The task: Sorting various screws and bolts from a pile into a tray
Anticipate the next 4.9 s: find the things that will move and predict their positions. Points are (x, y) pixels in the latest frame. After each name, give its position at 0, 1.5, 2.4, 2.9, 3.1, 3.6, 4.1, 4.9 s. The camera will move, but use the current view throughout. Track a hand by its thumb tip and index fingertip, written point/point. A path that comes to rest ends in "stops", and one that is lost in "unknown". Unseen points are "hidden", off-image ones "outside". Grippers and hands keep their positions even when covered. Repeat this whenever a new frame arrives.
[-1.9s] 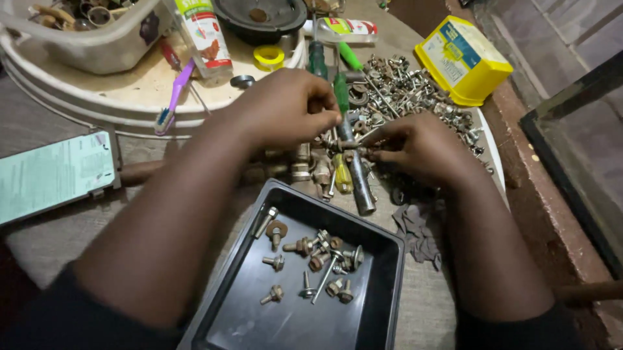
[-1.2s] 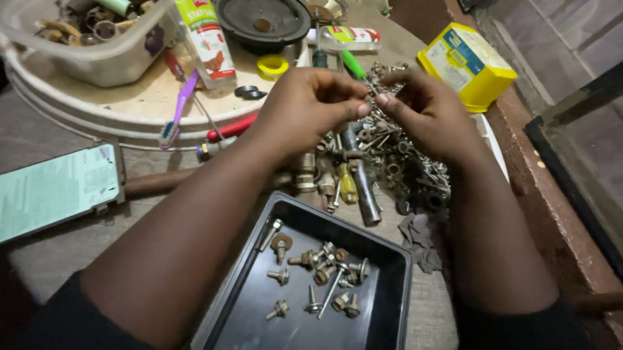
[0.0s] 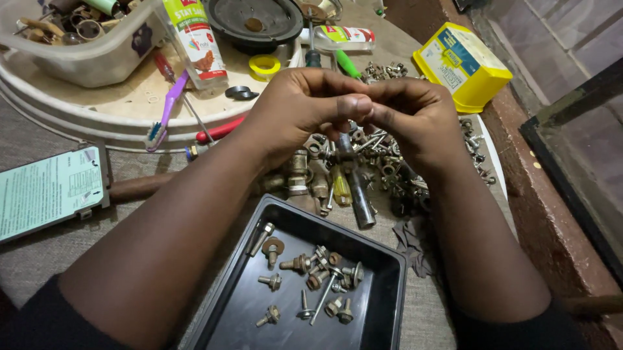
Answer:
left hand: (367, 105)/(366, 89) (371, 119)/(369, 100) (375, 134)/(374, 112) (384, 147)/(381, 126) (377, 138)/(374, 117) (379, 152)/(378, 128) (375, 146)/(373, 122) (376, 143)/(371, 123)
right hand: (364, 109)/(367, 91) (366, 103)/(367, 97) (375, 116)/(367, 110) (385, 106)/(380, 133) (384, 103)/(370, 120) (387, 99)/(393, 141) (370, 118)/(360, 117) (378, 112)/(362, 125)

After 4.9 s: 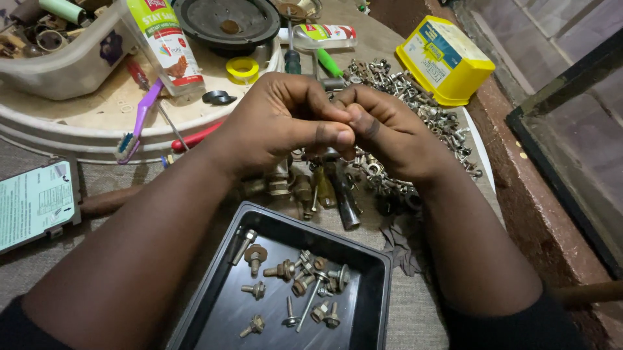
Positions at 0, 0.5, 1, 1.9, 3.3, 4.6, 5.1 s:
left hand: (351, 142)/(345, 122) (355, 153)/(350, 131) (351, 124)/(344, 113) (334, 156)/(333, 153) (334, 164)/(334, 162) (334, 165)/(332, 162) (358, 157)/(368, 137)
right hand: (351, 111)/(337, 125) (352, 103)/(353, 139) (342, 125)/(343, 114) (378, 186)/(371, 182) (411, 181)/(418, 179) (387, 193)/(384, 191) (359, 148)/(351, 139)

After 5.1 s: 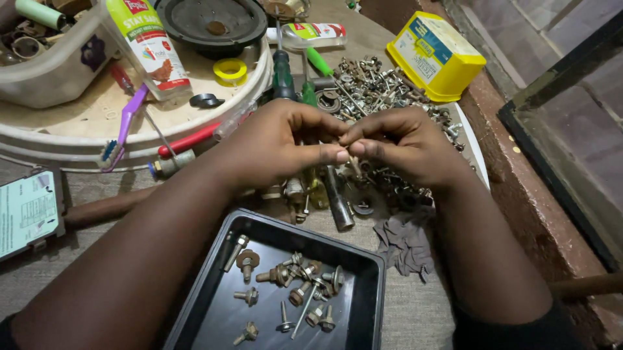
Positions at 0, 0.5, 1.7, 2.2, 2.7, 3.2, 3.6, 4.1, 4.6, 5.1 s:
small metal nut: (345, 148) (332, 136) (337, 122) (339, 118) (339, 116) (340, 118) (339, 119) (343, 124) hidden hidden
small hex-head bolt: hidden hidden (350, 121) (352, 116) (352, 116) (351, 118) (350, 120) (352, 122) (370, 107) (371, 102)
left hand: (349, 157)/(358, 136) (340, 154)/(343, 127) (340, 134)/(334, 114) (345, 130)/(337, 111) (347, 133)/(339, 110) (347, 129)/(338, 109) (346, 133)/(337, 113) (346, 133)/(340, 118) (336, 117)/(350, 97) (343, 130)/(348, 103)
right hand: (349, 148)/(341, 139) (379, 149)/(362, 146) (354, 136)/(353, 111) (357, 122)/(357, 105) (374, 103)/(342, 116) (365, 115)/(349, 134) (359, 117)/(354, 118) (367, 106)/(355, 131) (375, 104)/(374, 123) (379, 97)/(372, 107)

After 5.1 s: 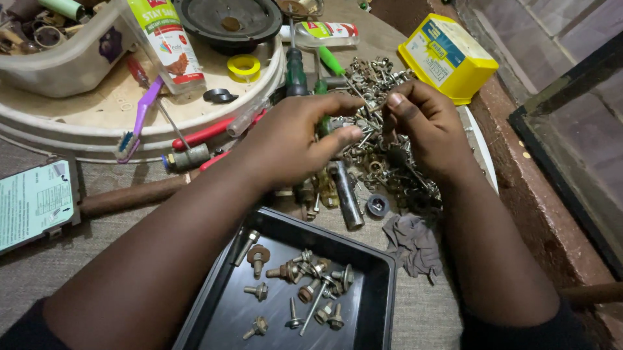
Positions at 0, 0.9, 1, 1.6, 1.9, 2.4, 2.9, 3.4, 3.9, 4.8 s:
small metal nut: hidden hidden hidden (351, 115) (343, 116) (346, 128) (348, 139) (351, 112) (357, 121) (351, 126)
small hex-head bolt: (384, 102) (362, 111) (361, 111) (357, 115) (370, 116) (363, 129) (357, 141) (388, 104) (371, 118) (359, 125)
left hand: (357, 128)/(363, 102) (346, 108)/(324, 136) (348, 110)/(325, 136) (349, 115)/(326, 136) (342, 112)/(318, 144) (339, 141)/(323, 149) (344, 142)/(351, 133) (349, 120)/(359, 105) (355, 128)/(362, 115) (344, 125)/(352, 118)
right hand: (392, 97)/(385, 106) (364, 113)/(358, 108) (367, 113)/(359, 110) (371, 110)/(368, 141) (363, 125)/(374, 119) (365, 180)/(359, 171) (360, 146)/(353, 129) (382, 116)/(377, 99) (362, 126)/(361, 102) (369, 117)/(356, 129)

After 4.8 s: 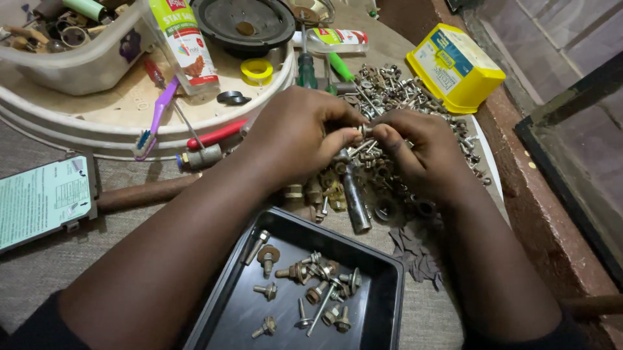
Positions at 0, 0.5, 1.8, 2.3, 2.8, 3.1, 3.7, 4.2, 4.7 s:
small metal nut: (363, 131) (367, 129) (369, 155) (366, 127) (363, 127) (358, 119) (370, 132) (381, 145) (397, 151)
small hex-head bolt: (370, 130) hidden hidden (375, 125) (371, 127) hidden hidden hidden (401, 137)
left hand: (356, 130)/(364, 124) (360, 130)/(363, 124) (365, 156)/(371, 148) (358, 125)/(376, 97) (359, 126)/(374, 122) (344, 132)/(374, 104) (357, 157)/(350, 141) (378, 152)/(382, 141) (391, 153)/(399, 144)
right hand: (381, 123)/(367, 134) (380, 117)/(388, 160) (383, 124)/(380, 158) (375, 131)/(371, 118) (366, 133)/(368, 119) (361, 133)/(366, 114) (365, 128)/(366, 134) (397, 121)/(385, 144) (407, 140)/(394, 137)

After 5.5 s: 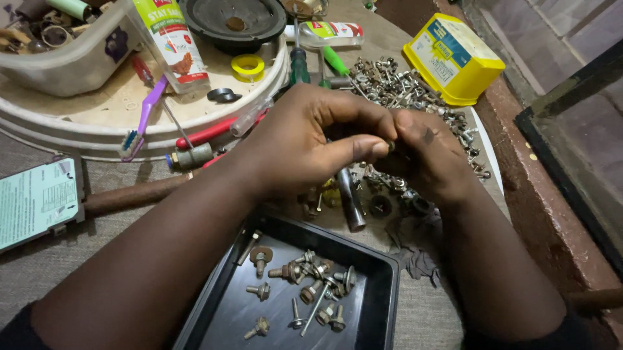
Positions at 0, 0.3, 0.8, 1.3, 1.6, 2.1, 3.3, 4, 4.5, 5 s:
small metal nut: (390, 147) (380, 142) (385, 148) (379, 151) (374, 143) (346, 145) (344, 155) (339, 156) (342, 152) (344, 153)
small hex-head bolt: hidden hidden hidden hidden (380, 135) (397, 103) hidden hidden hidden hidden
left hand: (383, 149)/(396, 139) (374, 145)/(383, 137) (383, 152)/(390, 144) (374, 152)/(383, 142) (368, 144)/(378, 135) (344, 143)/(350, 140) (342, 151)/(348, 143) (336, 158)/(340, 148) (341, 156)/(341, 148) (343, 156)/(344, 148)
right hand: (404, 119)/(398, 149) (391, 128)/(385, 143) (395, 130)/(395, 151) (390, 132)/(386, 154) (384, 141)/(371, 139) (400, 108)/(401, 103) (470, 88)/(468, 81) (511, 88)/(501, 79) (456, 112)/(461, 100) (442, 155)/(430, 140)

